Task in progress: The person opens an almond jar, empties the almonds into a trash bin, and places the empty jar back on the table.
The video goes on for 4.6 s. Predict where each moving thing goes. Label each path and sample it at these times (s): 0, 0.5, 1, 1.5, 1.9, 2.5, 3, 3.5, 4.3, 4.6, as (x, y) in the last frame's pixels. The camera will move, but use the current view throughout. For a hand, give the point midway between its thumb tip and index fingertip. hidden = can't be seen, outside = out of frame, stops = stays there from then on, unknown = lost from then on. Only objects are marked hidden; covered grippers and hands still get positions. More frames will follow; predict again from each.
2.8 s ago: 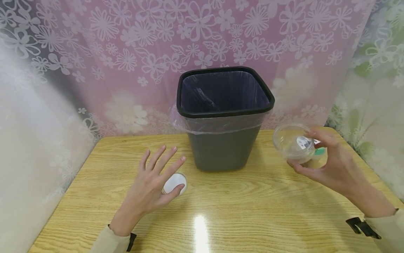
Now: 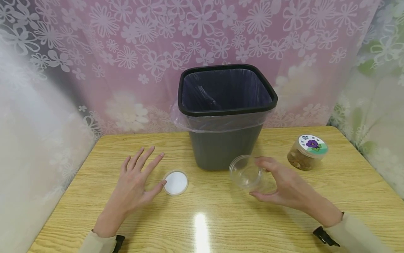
empty clear plastic jar: (246, 174) (236, 179) (225, 183) (213, 185) (208, 185) (196, 186) (190, 182) (185, 182) stops
round white lid: (175, 183) (175, 183) (175, 183) (175, 183) (175, 183) (175, 183) (170, 182) (164, 180) stops
right hand: (259, 177) (247, 182) (233, 185) (222, 187) (215, 186) (203, 185) (195, 180) (187, 182) (205, 188) (214, 188)

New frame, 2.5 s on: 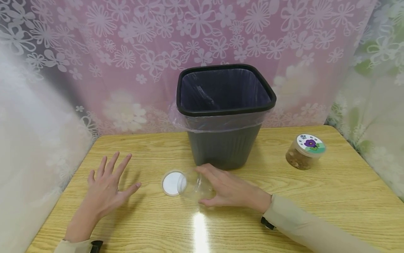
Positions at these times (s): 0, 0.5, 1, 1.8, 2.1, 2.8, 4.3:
empty clear plastic jar: (195, 186) (189, 182) (184, 183) stops
round white lid: (174, 183) (169, 182) (162, 181) stops
right hand: (201, 185) (193, 180) (186, 182) (204, 188) (213, 188) (227, 185) (260, 176)

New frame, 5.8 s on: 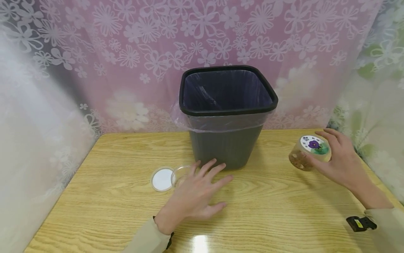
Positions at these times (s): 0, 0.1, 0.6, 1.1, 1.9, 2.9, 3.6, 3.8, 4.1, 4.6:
clear jar of almonds: (306, 155) (306, 155) (306, 155) (306, 158) (278, 182) (259, 195) (256, 191) stops
lid with purple flower label: (314, 145) (314, 145) (314, 145) (312, 147) (262, 178) (241, 194) (237, 190) stops
left hand: (234, 190) (237, 189) (249, 190) (254, 187) (256, 189) (249, 200) (245, 192) (246, 194) (246, 194) (245, 191)
right hand: (312, 144) (314, 144) (314, 147) (314, 150) (277, 181) (256, 192) stops

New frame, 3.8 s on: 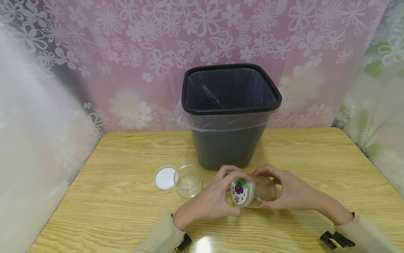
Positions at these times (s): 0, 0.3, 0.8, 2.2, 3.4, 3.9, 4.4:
lid with purple flower label: (241, 190) (240, 191) (238, 188) (235, 183) (237, 184) (241, 185) (244, 187)
left hand: (249, 194) (249, 194) (248, 190) (245, 181) (248, 184) (250, 187) (253, 191)

